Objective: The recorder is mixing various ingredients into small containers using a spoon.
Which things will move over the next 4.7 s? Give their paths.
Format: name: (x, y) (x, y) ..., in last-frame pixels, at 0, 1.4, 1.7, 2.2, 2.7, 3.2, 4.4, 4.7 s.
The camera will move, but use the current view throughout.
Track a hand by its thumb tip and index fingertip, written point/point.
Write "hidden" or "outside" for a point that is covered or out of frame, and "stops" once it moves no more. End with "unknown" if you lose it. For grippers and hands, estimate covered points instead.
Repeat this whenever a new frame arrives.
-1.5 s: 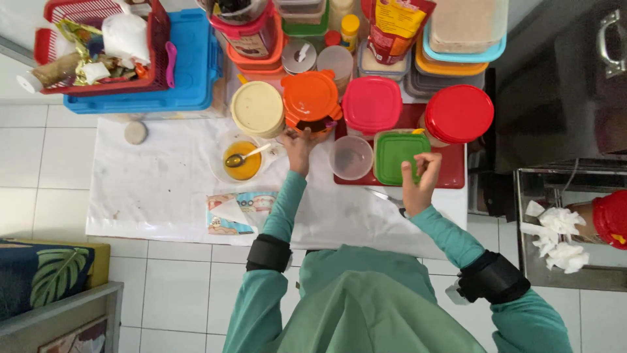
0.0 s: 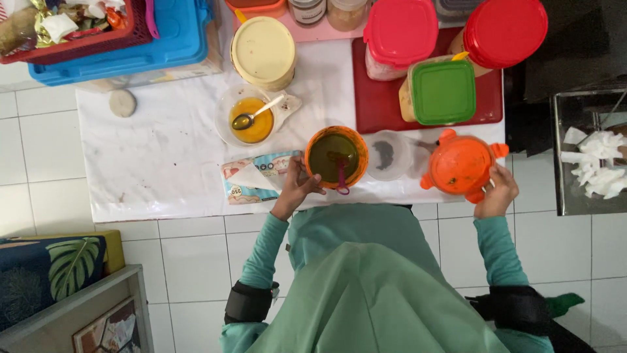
orange round container: (336, 158) (338, 180) (345, 174) (355, 168) stops
clear plastic cup: (388, 155) (371, 135) (371, 107) (378, 103) (375, 97) stops
magenta plastic spoon: (342, 176) (338, 198) (346, 193) (350, 183) stops
white tissue: (253, 176) (253, 176) (253, 176) (276, 182) (283, 166) (269, 151) (369, 96) (340, 130)
blue tissue pack: (261, 178) (261, 178) (261, 178) (269, 175) (285, 173) (267, 181) (256, 174) (256, 174)
left hand: (318, 176)/(308, 163) (314, 192)/(311, 173) (322, 184)/(317, 165) (264, 187)/(257, 167) (264, 166)/(263, 151) (245, 173)/(237, 144) (334, 128)/(334, 109) (329, 149)/(334, 141)
right hand: (495, 170)/(496, 165) (362, 169)/(357, 116) (371, 139)/(352, 93) (362, 123)/(364, 117) (312, 166)/(293, 138) (280, 154)/(275, 147) (366, 103)/(361, 86) (362, 130)/(333, 122)

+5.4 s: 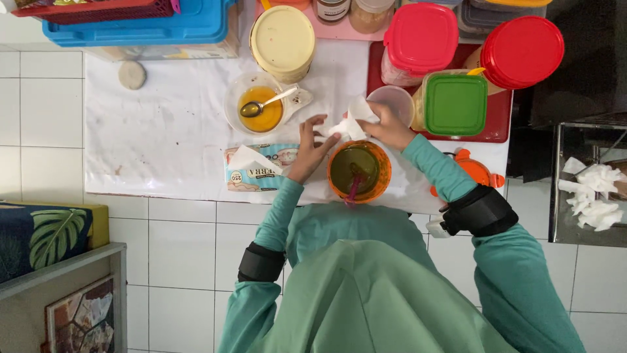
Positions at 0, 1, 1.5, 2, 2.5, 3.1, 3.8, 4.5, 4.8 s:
white tissue: (351, 122) (351, 113) (351, 115) (349, 125) (344, 135) (345, 133) (378, 135) (400, 167) (402, 175)
left hand: (339, 137)/(328, 119) (344, 125)/(338, 104) (347, 126)/(344, 115) (339, 146)/(342, 144) (339, 148)/(338, 132) (338, 144)/(337, 132) (337, 142)/(334, 141) (341, 145)/(341, 144) (343, 145)/(341, 145)
right hand: (356, 124)/(351, 109) (367, 121)/(356, 113) (359, 129)/(354, 101) (363, 128)/(356, 126) (350, 140)/(346, 138) (356, 137)/(350, 135) (386, 146)/(377, 141) (398, 175)/(395, 168) (400, 182)/(396, 175)

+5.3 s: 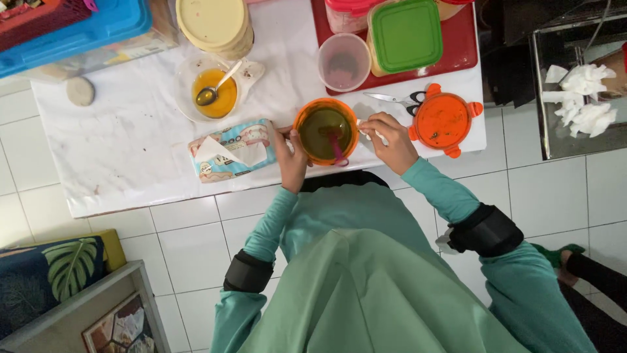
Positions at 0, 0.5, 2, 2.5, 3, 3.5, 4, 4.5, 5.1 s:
orange round container: (325, 131) (328, 132) (317, 123) (317, 123) (317, 123) (317, 123) (317, 123) (317, 123) (308, 126)
magenta plastic spoon: (337, 150) (347, 136) (334, 132) stops
white tissue: (362, 126) (364, 122) (358, 183) (359, 190) (352, 197) (345, 196) (348, 194) (292, 153) hidden
small white tissue piece: hidden hidden hidden (382, 176) (384, 181) (373, 180) (372, 177) (357, 102) (337, 103)
left hand: (295, 130)/(294, 128) (304, 148)/(304, 146) (353, 167)/(361, 169) (364, 176)/(365, 173) (356, 177)/(362, 171) (356, 177)/(361, 172) (356, 174)/(358, 175) (280, 134)/(286, 127) (279, 119)/(281, 104)
right hand: (368, 132)/(363, 126) (367, 126)/(363, 120) (374, 172)/(369, 170) (372, 183)/(375, 172) (374, 184)/(373, 176) (368, 184)/(373, 176) (363, 187)/(368, 169) (361, 100)/(356, 90) (335, 102)/(335, 98)

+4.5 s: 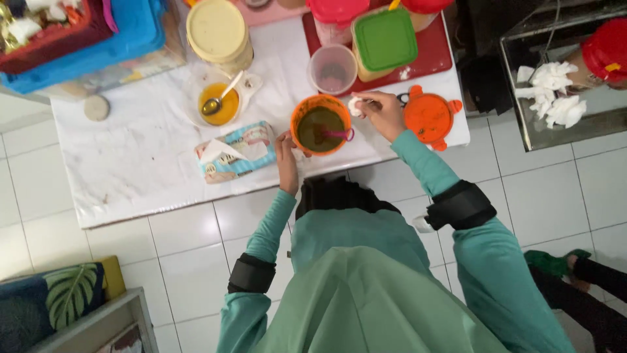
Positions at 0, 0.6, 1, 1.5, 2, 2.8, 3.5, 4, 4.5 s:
orange round container: (320, 126) (313, 130) (308, 130) (309, 128) (305, 127) (308, 127) (316, 127) stops
magenta plastic spoon: (337, 134) (337, 134) (337, 134) (328, 140) (328, 143) (322, 151) (338, 133) (338, 128) (338, 121)
white tissue: (298, 157) hidden hidden hidden hidden hidden (292, 167) (284, 164) (275, 160)
small white tissue piece: (356, 106) (337, 107) (341, 119) (343, 143) (341, 148) (328, 161) (329, 155) stops
left hand: (287, 138)/(292, 134) (287, 125)/(288, 114) (284, 127)/(288, 116) (283, 131)/(287, 124) (295, 98)/(300, 99) (287, 107)/(292, 108) (287, 138)/(290, 135) (288, 109)/(296, 102) (288, 127)/(288, 117)
right hand: (359, 104)/(354, 96) (336, 106)/(336, 103) (338, 121)/(338, 120) (340, 138)/(339, 135) (340, 142)/(339, 138) (331, 152)/(331, 154) (333, 149)/(332, 150) (337, 145)/(336, 147) (332, 147)/(332, 148)

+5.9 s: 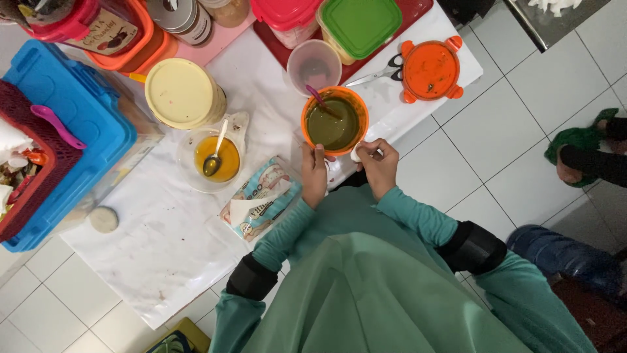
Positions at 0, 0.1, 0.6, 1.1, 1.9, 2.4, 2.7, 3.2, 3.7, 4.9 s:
orange round container: (334, 121) (335, 121) (337, 116) (337, 116) (337, 116) (337, 116) (337, 116) (337, 116) (317, 115) (317, 114)
magenta plastic spoon: (318, 99) (319, 99) (318, 95) (318, 95) (318, 95) (318, 95) (318, 95) (318, 95) (291, 86) (297, 136)
white tissue: (330, 171) (331, 171) (331, 181) (346, 182) (428, 121) (434, 126) (444, 100) (420, 80) (303, 74) (321, 86)
small white tissue piece: (357, 154) (354, 155) (353, 164) (381, 155) (551, 31) outside hidden hidden hidden hidden
left hand: (319, 145)/(322, 149) (320, 144)/(324, 148) (322, 154)/(332, 160) (344, 176)/(351, 164) (432, 123)/(432, 109) (432, 125)/(435, 111) (440, 103)/(433, 86) (411, 128)/(407, 109) (285, 90)/(272, 75) (278, 98)/(279, 97)
right hand: (359, 147)/(361, 150) (357, 149)/(359, 151) (360, 159)/(356, 154) (389, 146)/(382, 148) (565, 24)/(560, 20) outside (497, 22)/(489, 20) (421, 78)/(412, 70) (308, 85)/(289, 67) (316, 88)/(319, 83)

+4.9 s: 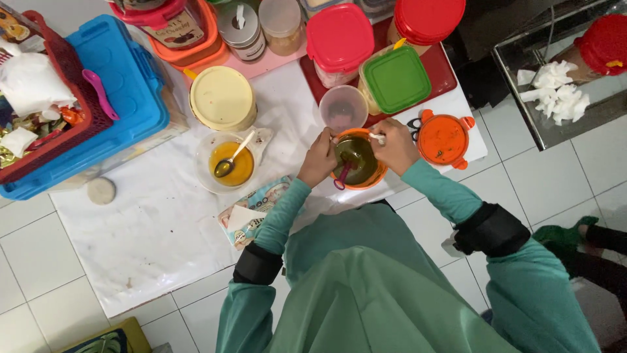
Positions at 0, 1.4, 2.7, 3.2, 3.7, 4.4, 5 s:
orange round container: (358, 159) (373, 171) (378, 183) (381, 187) (382, 188) (377, 188) (375, 180)
magenta plastic spoon: (343, 176) (387, 188) (391, 189) (391, 185) (396, 188) (406, 172) (405, 168)
white tissue: (377, 138) (401, 156) (413, 177) (402, 162) (411, 171) (397, 164) (401, 162)
left hand: (336, 138)/(335, 137) (355, 152)/(355, 146) (374, 154)/(368, 152) (385, 159)/(387, 157) (379, 160)/(377, 156) (376, 164)/(373, 155) (365, 155)/(357, 152)
right hand: (373, 138)/(376, 135) (394, 154)/(406, 146) (404, 176)/(428, 165) (395, 165)/(412, 145) (402, 172)/(427, 158) (390, 166)/(409, 146) (390, 161)/(414, 145)

